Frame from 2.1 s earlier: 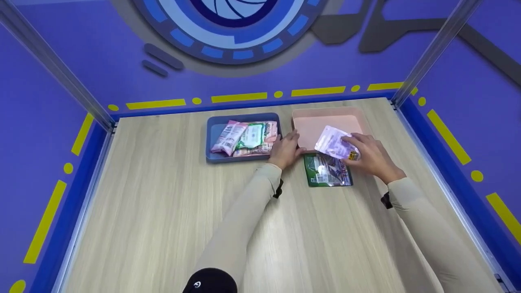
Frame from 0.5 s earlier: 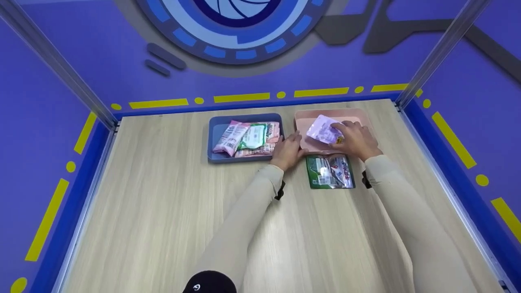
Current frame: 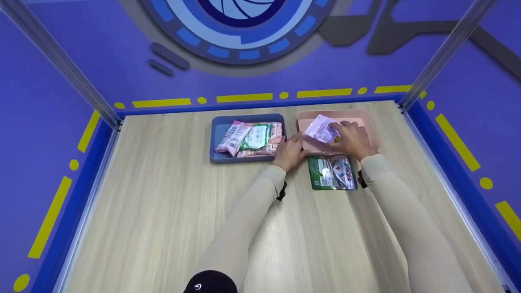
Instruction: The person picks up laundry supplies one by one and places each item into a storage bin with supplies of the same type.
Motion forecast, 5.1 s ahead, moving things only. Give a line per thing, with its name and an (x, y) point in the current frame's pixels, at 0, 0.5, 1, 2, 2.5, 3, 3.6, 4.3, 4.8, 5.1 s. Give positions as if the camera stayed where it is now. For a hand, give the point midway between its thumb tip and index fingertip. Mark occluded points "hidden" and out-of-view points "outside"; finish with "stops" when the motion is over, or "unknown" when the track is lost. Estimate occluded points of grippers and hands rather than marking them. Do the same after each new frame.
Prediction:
right hand: (331, 139) (329, 136) (326, 137) (321, 140) (322, 138) (324, 138) (326, 140) (326, 159) (324, 168) (325, 174)

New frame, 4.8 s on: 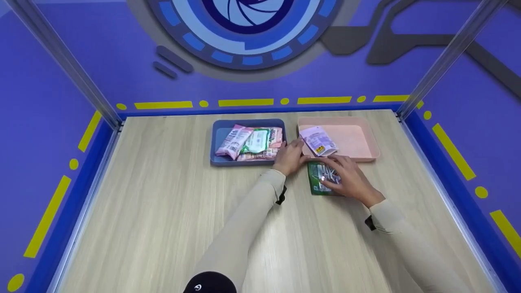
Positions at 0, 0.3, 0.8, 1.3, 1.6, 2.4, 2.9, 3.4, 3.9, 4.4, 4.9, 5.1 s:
right hand: (323, 173) (324, 180) (326, 184) (329, 186) (330, 186) (333, 188) (333, 188) (333, 188) (334, 188) (335, 189) (337, 190) (339, 191)

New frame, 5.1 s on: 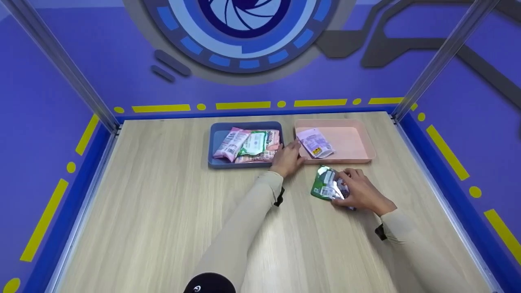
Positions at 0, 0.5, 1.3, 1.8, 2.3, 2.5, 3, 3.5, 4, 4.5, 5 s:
green and silver pouch: (332, 186) (336, 186) (339, 183) (340, 178) (342, 174) (342, 173) (343, 167) (343, 165) (343, 161) (343, 156) (341, 151)
right hand: (335, 192) (339, 192) (344, 188) (346, 185) (348, 181) (348, 180) (349, 176) (348, 174) (350, 169) (349, 165) (348, 160)

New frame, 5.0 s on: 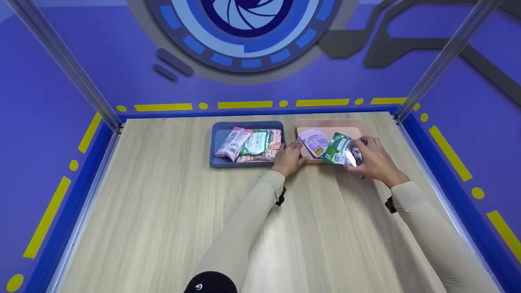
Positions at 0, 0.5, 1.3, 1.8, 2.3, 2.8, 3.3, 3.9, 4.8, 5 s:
green and silver pouch: (343, 151) (342, 146) (338, 138) (336, 136) (332, 134) (330, 134) (329, 135) stops
right hand: (350, 160) (349, 155) (345, 145) (341, 139) (338, 140) (336, 139) (335, 139) (333, 138) (329, 138) (328, 138)

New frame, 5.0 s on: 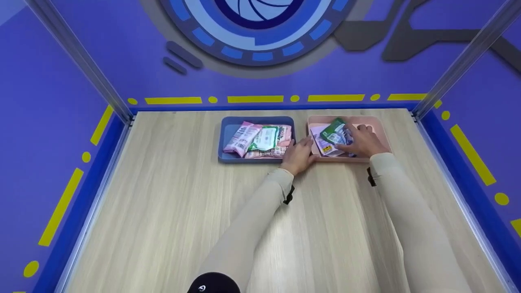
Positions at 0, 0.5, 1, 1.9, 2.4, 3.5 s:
right hand: (341, 136) (341, 140) (342, 139) (353, 147) (359, 160) (357, 178)

